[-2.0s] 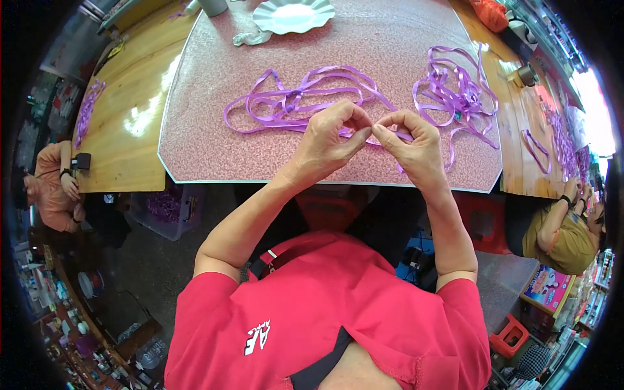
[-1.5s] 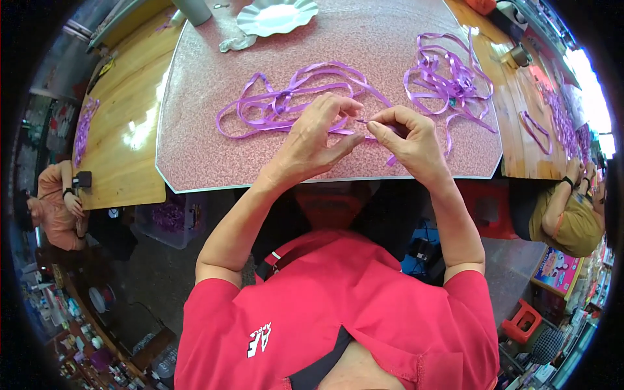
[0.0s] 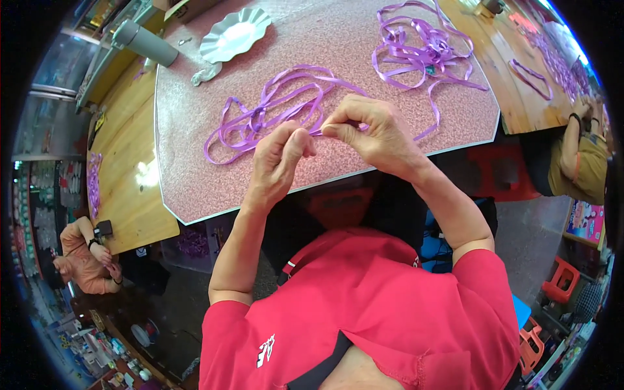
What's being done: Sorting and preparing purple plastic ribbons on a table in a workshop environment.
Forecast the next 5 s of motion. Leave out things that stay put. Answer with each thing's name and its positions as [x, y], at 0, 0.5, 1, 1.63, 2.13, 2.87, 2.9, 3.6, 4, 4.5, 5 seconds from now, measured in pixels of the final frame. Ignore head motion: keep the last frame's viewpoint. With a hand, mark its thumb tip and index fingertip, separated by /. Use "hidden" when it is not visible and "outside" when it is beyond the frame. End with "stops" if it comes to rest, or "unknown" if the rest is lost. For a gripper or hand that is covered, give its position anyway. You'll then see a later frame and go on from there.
purple ribbon with clasp ends: [366, 129] [388, 141] [436, 123] [372, 129] [313, 106] [335, 110] [338, 110] [332, 109] [352, 85] [367, 106] [351, 110]
left hand: [303, 133]/[309, 147] [270, 143]/[253, 138] [374, 158]/[385, 134] [218, 157]/[224, 164] [148, 156]/[154, 170] [412, 174]/[419, 134] [417, 162]/[422, 126] [396, 108]/[423, 102] [276, 85]/[297, 66] [208, 101]/[225, 84] [342, 118]/[349, 114]
right hand: [328, 130]/[330, 129] [404, 128]/[398, 113] [387, 154]/[386, 153] [402, 129]/[403, 130] [456, 98]/[458, 102] [442, 115]/[440, 116] [441, 118]/[439, 118] [415, 133]/[422, 116] [516, 115]/[508, 102] [521, 107]/[515, 99] [352, 113]/[343, 101]

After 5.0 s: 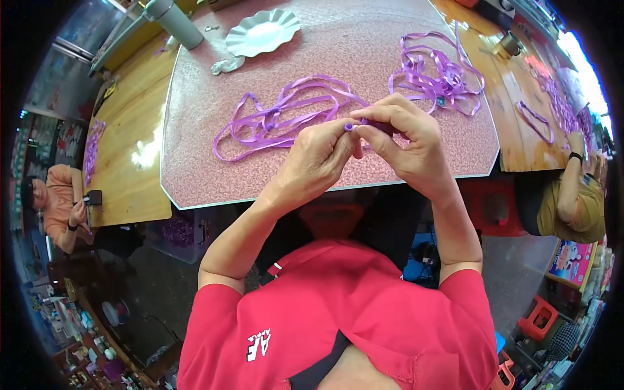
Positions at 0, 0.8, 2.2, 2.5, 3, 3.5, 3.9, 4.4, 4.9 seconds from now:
purple ribbon with clasp ends: [366, 127] [392, 157] [390, 162] [392, 167] [385, 165] [386, 163] [386, 164] [360, 135] [365, 136]
left hand: [356, 133]/[363, 131] [350, 123]/[352, 115] [355, 134]/[356, 127] [358, 138]/[359, 131] [354, 130]/[359, 121] [352, 135]/[354, 121] [355, 133]/[349, 130] [356, 136]/[353, 137] [354, 130]/[351, 133]
right hand: [367, 130]/[361, 117] [374, 126]/[369, 110] [369, 134]/[367, 123] [372, 138]/[366, 130] [375, 128]/[367, 115] [371, 136]/[366, 122] [367, 140]/[362, 124] [358, 146]/[361, 134] [366, 143]/[364, 127]

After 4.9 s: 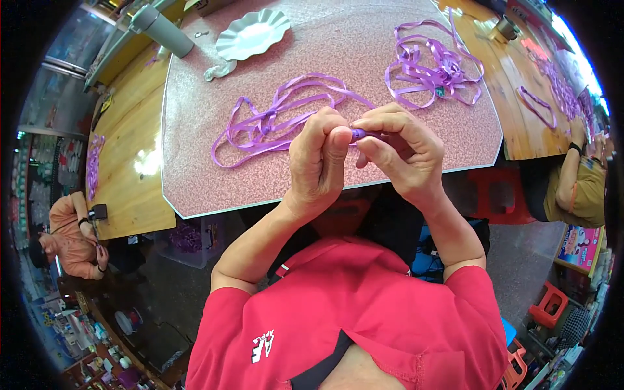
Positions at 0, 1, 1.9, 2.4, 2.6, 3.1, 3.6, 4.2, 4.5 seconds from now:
left hand: [351, 130]/[349, 132] [341, 132]/[350, 129] [356, 137]/[352, 131] [359, 139]/[351, 135] [359, 138]/[352, 134] [356, 134]/[351, 128] [359, 136]/[354, 132] [339, 124]/[344, 126] [339, 120]/[351, 121]
right hand: [365, 142]/[361, 126] [372, 135]/[365, 121] [372, 140]/[371, 126] [374, 141]/[368, 130] [373, 140]/[370, 128] [373, 139]/[370, 129] [375, 138]/[367, 130] [360, 127]/[354, 116] [364, 127]/[357, 120]

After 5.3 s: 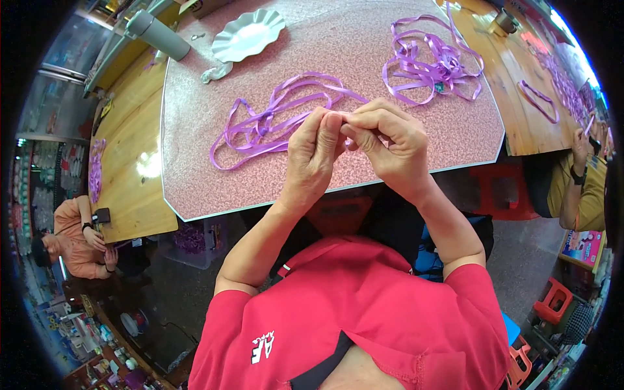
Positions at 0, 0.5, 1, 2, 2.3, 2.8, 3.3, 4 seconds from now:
purple ribbon with clasp ends: [351, 143] [359, 127] [354, 133] [352, 134] [352, 136] [354, 122] [351, 139] [344, 140]
left hand: [335, 115]/[347, 129] [325, 116]/[339, 134] [335, 124]/[351, 136] [330, 135]/[337, 136] [342, 141]/[337, 138] [346, 149]/[342, 146] [294, 117]/[299, 122] [323, 115]/[321, 101]
right hand: [348, 130]/[346, 120] [350, 137]/[340, 118] [351, 138]/[348, 129] [353, 142]/[347, 128] [354, 146]/[347, 132] [351, 154]/[349, 142] [364, 115]/[359, 94] [415, 63]/[413, 65]

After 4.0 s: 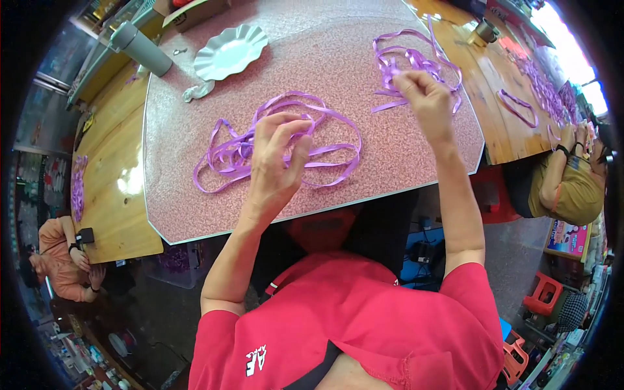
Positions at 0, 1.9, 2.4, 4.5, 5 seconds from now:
purple ribbon with clasp ends: [327, 161] [301, 169] [301, 169] hidden hidden
purple ribbon: [392, 97] [312, 84] [327, 70] [366, 196] [362, 190]
left hand: [306, 137]/[304, 123] [284, 78]/[281, 83] [246, 60]/[232, 51] [323, 157]/[321, 156] [309, 155]/[306, 153]
right hand: [396, 82]/[395, 83] [307, 83]/[307, 78] [322, 70]/[324, 71] [332, 142]/[338, 158] [326, 147]/[318, 143]

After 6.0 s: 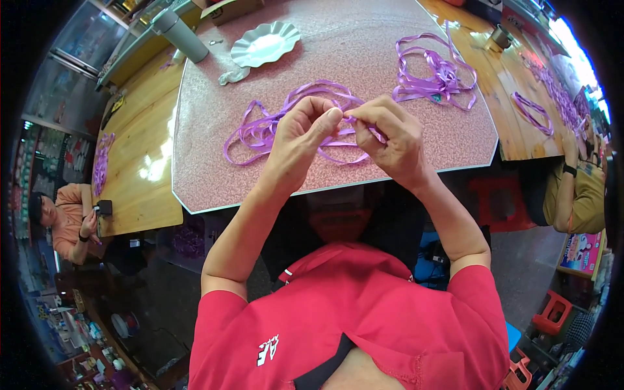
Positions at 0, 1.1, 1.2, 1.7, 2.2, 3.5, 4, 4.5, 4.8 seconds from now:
purple ribbon: [375, 135] [368, 133] [374, 143] [369, 128] [372, 134] [386, 130] [381, 129] [385, 132] [389, 136]
left hand: [337, 112]/[337, 113] [345, 121]/[340, 118] [346, 120]/[341, 117] [338, 124]/[350, 106] [341, 123]/[335, 114] [347, 123]/[352, 126] [347, 128]/[351, 131] [353, 129]/[358, 133] [354, 130]/[359, 134]
right hand: [358, 118]/[355, 113] [354, 115]/[352, 116] [356, 113]/[353, 116] [359, 109]/[355, 119] [353, 121]/[347, 118] [360, 129]/[356, 121] [360, 129]/[362, 125] [373, 134]/[368, 125] [370, 138]/[366, 128]

